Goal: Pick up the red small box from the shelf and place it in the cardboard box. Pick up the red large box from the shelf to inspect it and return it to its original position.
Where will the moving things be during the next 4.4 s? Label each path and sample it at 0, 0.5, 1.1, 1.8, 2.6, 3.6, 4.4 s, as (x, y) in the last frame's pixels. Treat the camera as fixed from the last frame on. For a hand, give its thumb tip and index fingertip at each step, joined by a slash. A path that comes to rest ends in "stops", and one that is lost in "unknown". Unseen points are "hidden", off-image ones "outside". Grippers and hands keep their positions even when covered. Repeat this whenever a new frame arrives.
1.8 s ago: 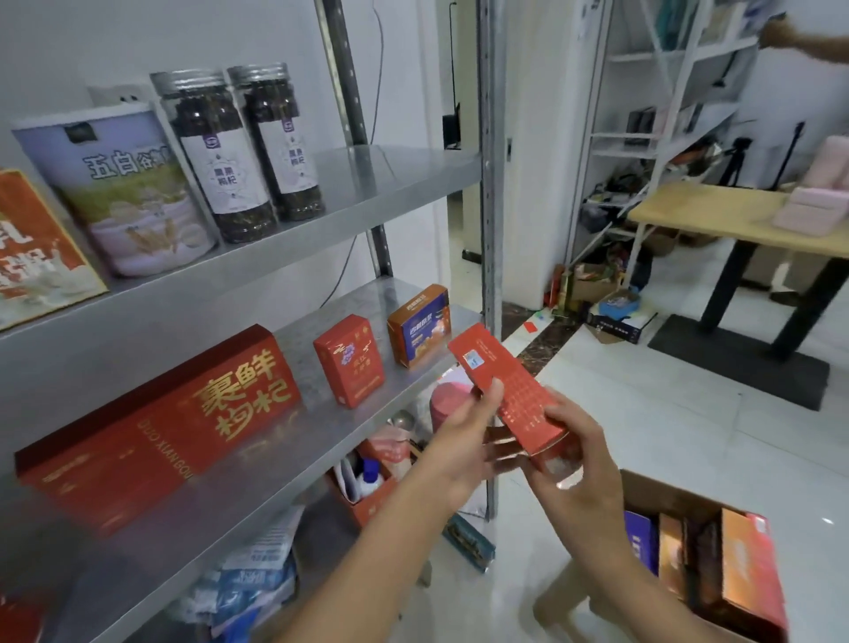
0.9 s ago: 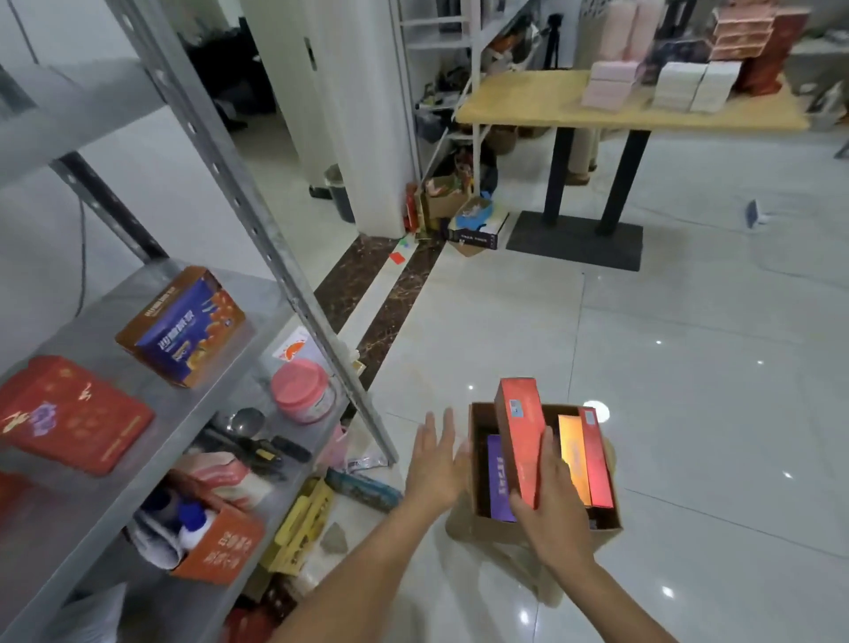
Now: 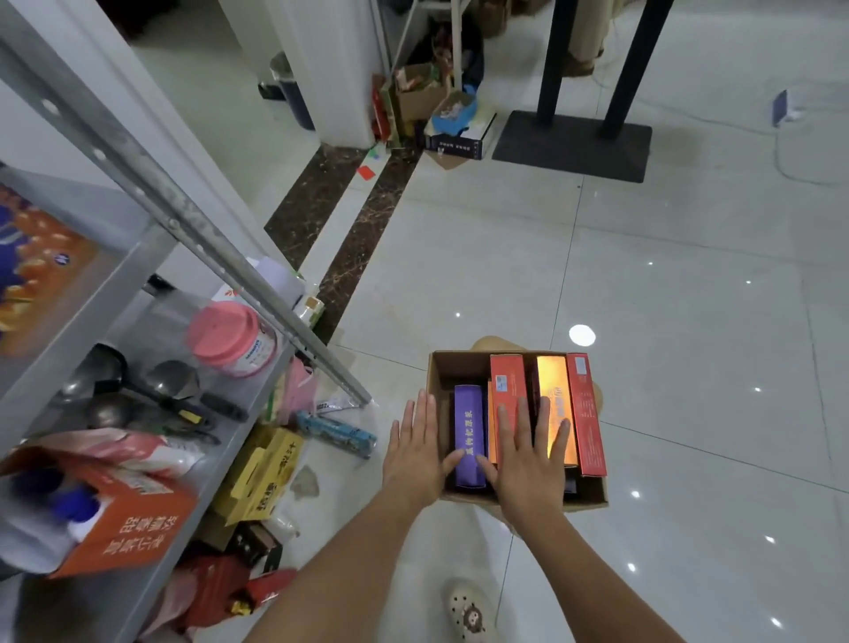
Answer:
left hand: (466, 446)/(425, 394) (190, 419)/(114, 374) outside unknown
right hand: (476, 448)/(509, 408) (324, 373)/(338, 281) outside outside outside outside outside

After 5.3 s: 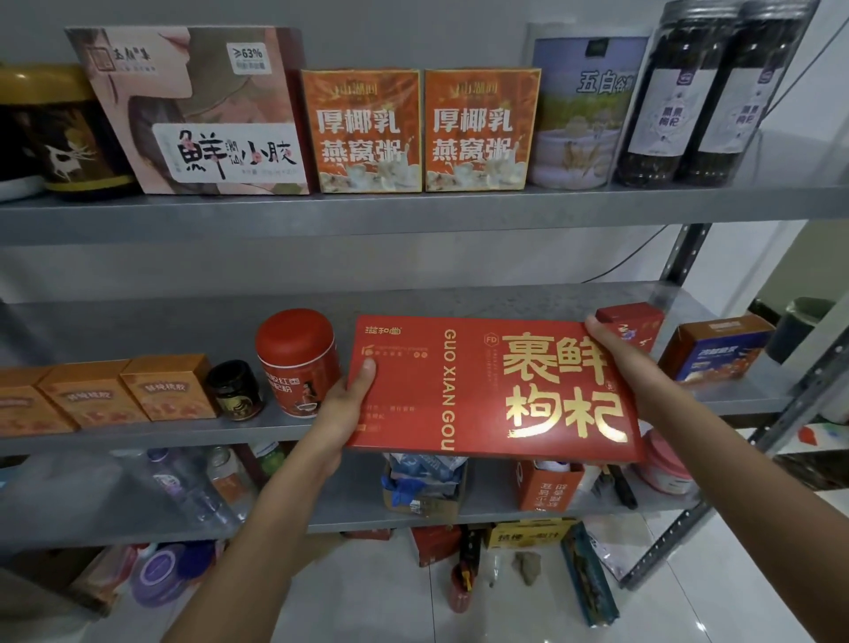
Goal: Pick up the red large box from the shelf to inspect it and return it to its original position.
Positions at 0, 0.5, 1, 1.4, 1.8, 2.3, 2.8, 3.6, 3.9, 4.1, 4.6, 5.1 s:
large red box with gold lettering: (491, 387) (466, 365) (470, 366) (483, 367) (491, 370) (491, 376) (490, 382) (493, 428) (498, 431) (506, 423) (535, 464) (568, 484)
left hand: (376, 357)/(386, 368) (363, 341)/(369, 362) (370, 346)/(377, 354) (357, 338)/(371, 363) (347, 318)/(367, 346) (355, 322)/(363, 339) (351, 317)/(333, 308) (451, 361)/(423, 392) (447, 370)/(437, 410) (443, 380)/(451, 417) (471, 411)/(480, 458) (509, 415)/(495, 470)
right hand: (581, 320)/(574, 344) (559, 348)/(560, 364) (566, 357)/(577, 320) (573, 400)/(589, 331) (598, 367)/(608, 346) (598, 357)/(579, 356) (596, 361)/(580, 378) (579, 367)/(581, 385) (627, 378)/(667, 369) (583, 436)/(587, 425) (580, 490)/(578, 465) (625, 519)/(608, 494)

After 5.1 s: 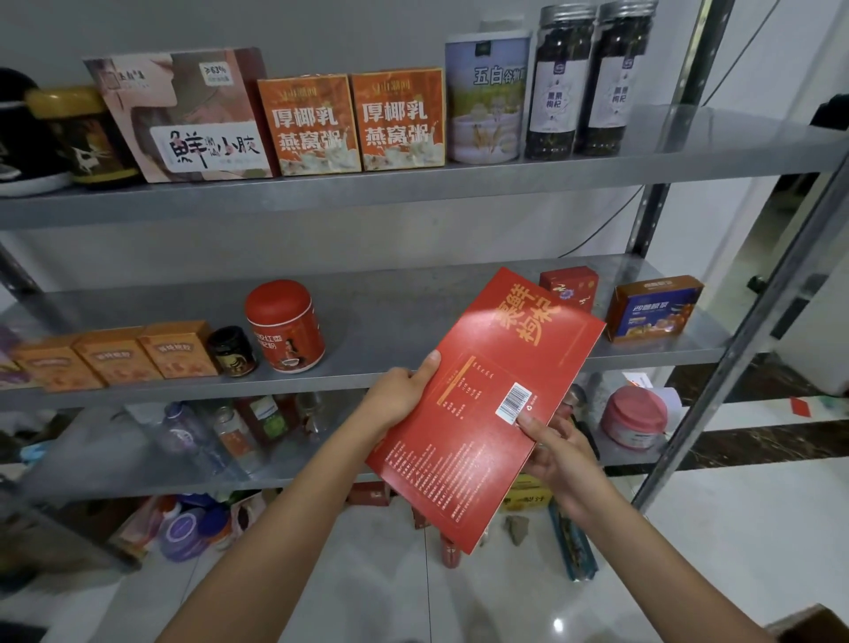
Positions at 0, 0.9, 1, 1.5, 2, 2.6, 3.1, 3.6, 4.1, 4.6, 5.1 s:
large red box with gold lettering: (484, 402) (526, 434) (537, 431) (570, 439) (526, 473) (506, 433) (445, 342) (420, 319) (424, 321) (423, 293) (421, 279)
left hand: (436, 348)/(433, 398) (486, 363)/(452, 400) (480, 365)/(450, 359) (519, 339)/(520, 375) (451, 418)/(445, 382) (412, 419)/(388, 363) (362, 353)/(354, 309) (356, 335)/(348, 296) (373, 361)/(336, 332) (372, 342)/(345, 310) (368, 326)/(345, 298)
right hand: (518, 420)/(520, 412) (585, 453)/(582, 432) (583, 452)/(591, 430) (557, 484)/(616, 433) (602, 467)/(625, 394) (582, 404)/(591, 358) (517, 333)/(534, 299) (485, 313)/(501, 293) (477, 367)/(501, 335) (479, 347)/(494, 309) (473, 330)/(493, 289)

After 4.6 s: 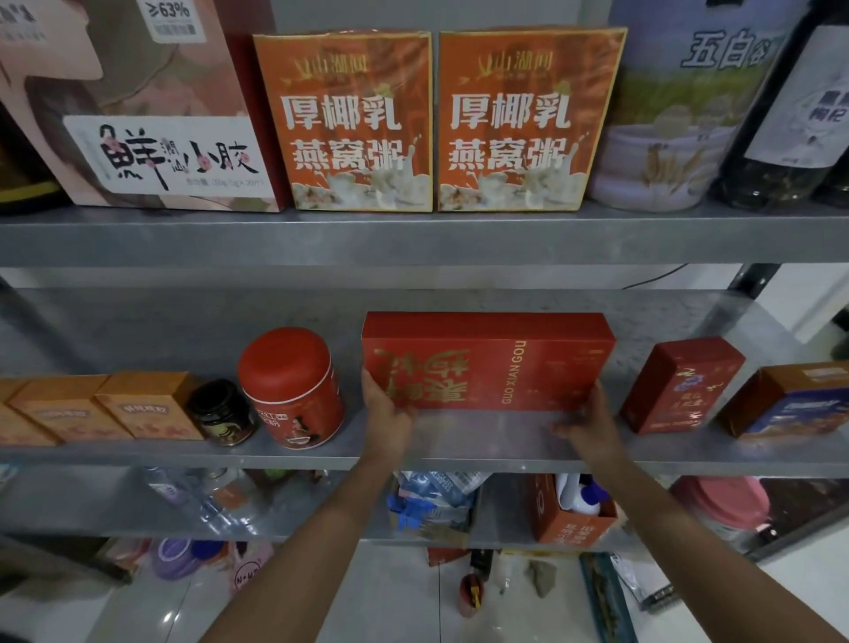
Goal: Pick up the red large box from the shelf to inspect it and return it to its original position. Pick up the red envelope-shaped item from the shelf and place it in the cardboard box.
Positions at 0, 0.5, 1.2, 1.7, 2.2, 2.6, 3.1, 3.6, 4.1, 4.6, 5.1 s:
large red box with gold lettering: (486, 361) (480, 332) (494, 346) stops
small red box with flower print: (683, 386) (683, 386) (683, 386) (683, 386) (683, 386) (692, 394) (701, 432) outside outside outside outside
left hand: (409, 415)/(374, 365) (401, 382)/(373, 339) (489, 434)/(449, 385) (652, 427)/(624, 348) (706, 402)/(689, 326) (690, 388)/(690, 346) (694, 389)/(699, 374) outside outside outside outside
right hand: (553, 431)/(574, 376) (541, 400)/(570, 344) (616, 443)/(621, 390) (747, 425)/(785, 363) (759, 414)/(795, 358) (756, 428)/(786, 369) (799, 424)/(804, 378) outside outside outside outside

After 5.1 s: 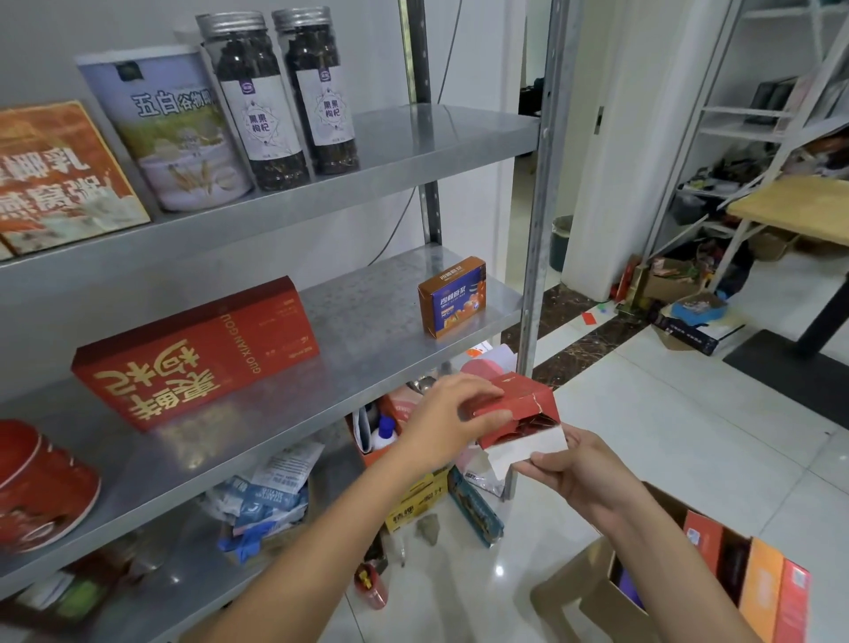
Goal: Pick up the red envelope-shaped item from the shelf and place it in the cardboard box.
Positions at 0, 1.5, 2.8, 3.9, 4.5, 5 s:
small red box with flower print: (513, 412) (526, 449) (523, 396) (530, 445) (663, 530) (740, 555)
left hand: (507, 411)/(504, 389) (523, 428)/(521, 444) (538, 429)/(541, 412) (505, 454)/(518, 453) (623, 519)/(620, 519) (673, 531)/(683, 533)
right hand: (526, 464)/(510, 431) (529, 490)/(515, 459) (585, 405)/(525, 415) (527, 496)/(548, 474) (706, 534)/(730, 506) (761, 579)/(804, 592)

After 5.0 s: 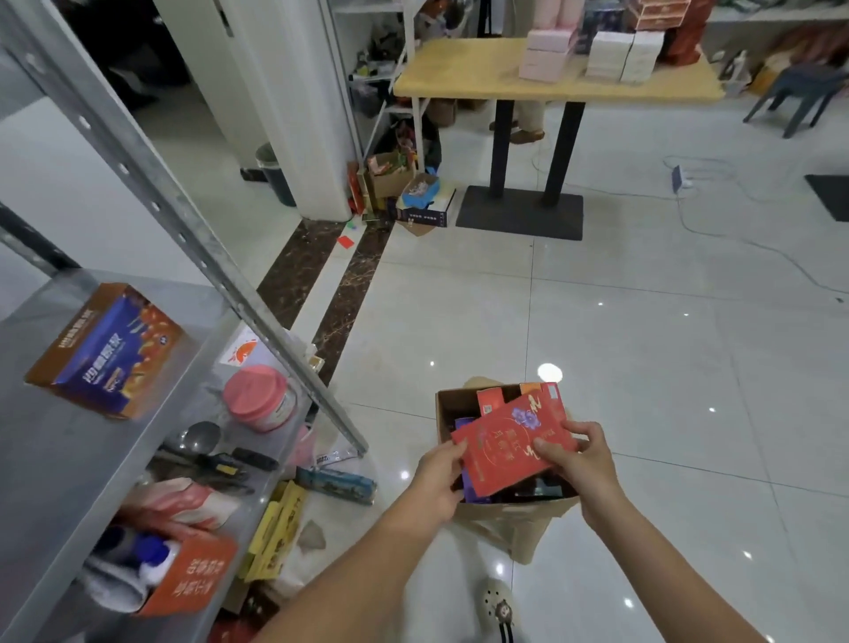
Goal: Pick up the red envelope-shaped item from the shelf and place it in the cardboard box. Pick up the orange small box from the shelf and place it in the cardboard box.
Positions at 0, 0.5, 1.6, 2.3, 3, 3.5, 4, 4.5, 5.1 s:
small red box with flower print: (513, 440) (482, 434) (463, 433) (466, 455) (460, 450) stops
small orange and blue box: (109, 351) (109, 351) (109, 351) (109, 351) (109, 351) (109, 351) (111, 386) (128, 413) (170, 430)
left hand: (469, 445)/(476, 439) (472, 463)/(472, 459) (471, 515)/(438, 446) (470, 504)/(438, 444) (108, 511)/(11, 494) (45, 502)/(5, 474) (67, 486)/(6, 471) (65, 447)/(32, 438) (101, 470)/(75, 453)
right hand: (533, 442)/(558, 426) (490, 420)/(490, 401) (471, 444)/(460, 401) (470, 432)/(462, 414) (225, 387)/(173, 328) (119, 357)/(38, 312) (111, 387)/(70, 354) (138, 379)/(139, 304) (189, 433)/(192, 411)

